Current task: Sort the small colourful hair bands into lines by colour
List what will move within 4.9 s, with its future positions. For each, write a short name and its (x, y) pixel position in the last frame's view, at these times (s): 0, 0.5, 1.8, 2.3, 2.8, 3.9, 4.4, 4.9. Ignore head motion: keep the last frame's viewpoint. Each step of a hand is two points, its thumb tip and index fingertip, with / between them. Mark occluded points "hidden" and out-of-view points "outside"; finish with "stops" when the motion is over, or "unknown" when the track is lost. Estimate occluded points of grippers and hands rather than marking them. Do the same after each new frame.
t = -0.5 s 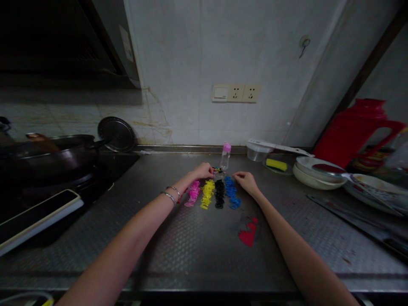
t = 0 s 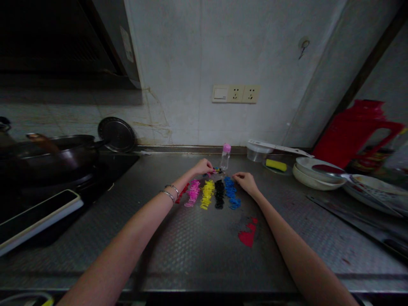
pink hair band: (212, 171) (197, 180) hidden hidden hidden hidden hidden hidden
pink hair band: hidden hidden (207, 172) (211, 167) (198, 171) (195, 180) hidden hidden
left hand: (214, 171)/(213, 173) (195, 179)/(197, 181) (180, 172)/(181, 173) (179, 173)/(181, 172) (195, 175)/(196, 174) (191, 181)/(196, 182) (192, 177)/(193, 179) (198, 176)/(201, 177)
right hand: (235, 176)/(232, 178) (235, 177)/(233, 178) (210, 176)/(207, 172) (213, 169)/(209, 165) (202, 170)/(199, 165) (204, 177)/(199, 172) (203, 179)/(199, 175) (227, 170)/(225, 170)

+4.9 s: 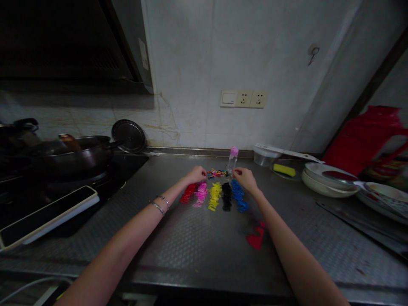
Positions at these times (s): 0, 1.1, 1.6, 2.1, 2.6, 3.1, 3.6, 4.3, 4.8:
black hair band: hidden (211, 172) (223, 173) (226, 175) (229, 183) hidden hidden hidden hidden
left hand: (205, 178)/(208, 178) (209, 177)/(211, 178) (218, 175)/(220, 176) (223, 176)/(225, 177) (225, 184)/(229, 184) (202, 171)/(204, 171) (193, 169)/(194, 171) stops

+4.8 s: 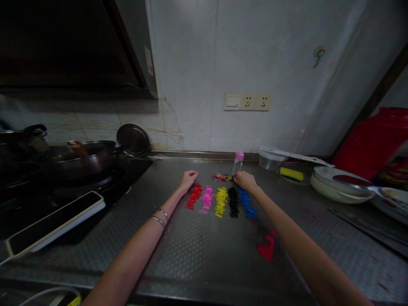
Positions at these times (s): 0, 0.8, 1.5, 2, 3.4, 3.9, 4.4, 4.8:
blue hair band: hidden hidden hidden hidden (215, 175) (227, 180) stops
left hand: (198, 174)/(200, 175) (199, 173)/(200, 175) (199, 174)/(200, 175) (200, 178)/(201, 179) (215, 175)/(215, 176) (226, 182)/(228, 183) stops
right hand: (235, 179)/(235, 179) (238, 185)/(235, 185) (240, 185)/(238, 185) (243, 183)/(240, 183) (243, 183)/(241, 183) (228, 186)/(225, 176) (232, 186)/(228, 182) (230, 185)/(227, 178)

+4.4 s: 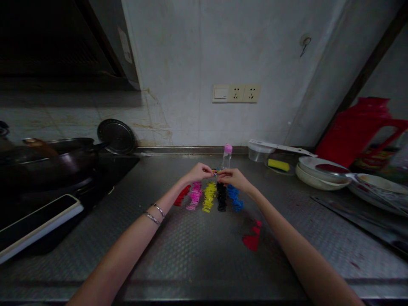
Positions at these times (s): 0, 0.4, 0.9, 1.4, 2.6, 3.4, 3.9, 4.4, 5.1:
blue hair band: (215, 175) (217, 176) (216, 176) (225, 183) hidden hidden hidden hidden hidden
yellow hair band: (217, 174) (218, 174) (219, 173) (232, 170) (212, 184) hidden hidden hidden hidden
left hand: (213, 175)/(214, 176) (214, 176)/(216, 177) (214, 176)/(216, 177) (222, 185)/(224, 187) (193, 163)/(196, 165) (190, 169)/(190, 171) (189, 169)/(190, 171) (190, 171)/(191, 173) (201, 172)/(201, 172)
right hand: (219, 180)/(216, 176) (218, 180)/(215, 173) (219, 180)/(217, 173) (233, 172)/(233, 167) (215, 185)/(210, 185) (212, 175)/(208, 175) (206, 176)/(201, 174) (211, 167)/(207, 165) (221, 168)/(216, 168)

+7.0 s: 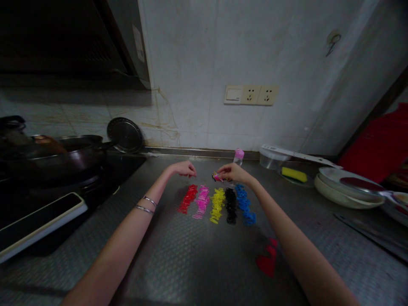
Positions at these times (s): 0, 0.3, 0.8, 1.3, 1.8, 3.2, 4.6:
pink hair band: (216, 176) (212, 177) (204, 183) hidden hidden hidden hidden
red hair band: hidden hidden hidden hidden (216, 177) (191, 184) hidden
left hand: (195, 176)/(195, 178) (197, 175)/(198, 177) (198, 174)/(199, 176) (205, 175)/(207, 176) (214, 179)/(217, 180) (188, 183)/(190, 185) (189, 182)/(190, 184)
right hand: (219, 177)/(216, 175) (215, 179)/(210, 177) (208, 183)/(202, 181) (230, 182)/(226, 182) (235, 183)/(231, 182) (234, 183)/(230, 182) (212, 183)/(210, 184)

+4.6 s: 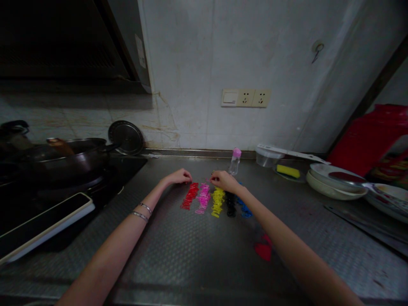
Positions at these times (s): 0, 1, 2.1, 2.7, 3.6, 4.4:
blue hair band: hidden (211, 174) (235, 181) hidden hidden hidden
left hand: (190, 180)/(192, 183) (210, 176)/(212, 175) (233, 182)/(233, 182) (205, 167)/(204, 171) (195, 167)/(194, 172) (194, 168)/(194, 172)
right hand: (212, 181)/(210, 182) (234, 178)/(231, 178) (242, 177)/(239, 176) (238, 178)/(236, 177) (231, 178)/(227, 178) (231, 183)/(225, 181)

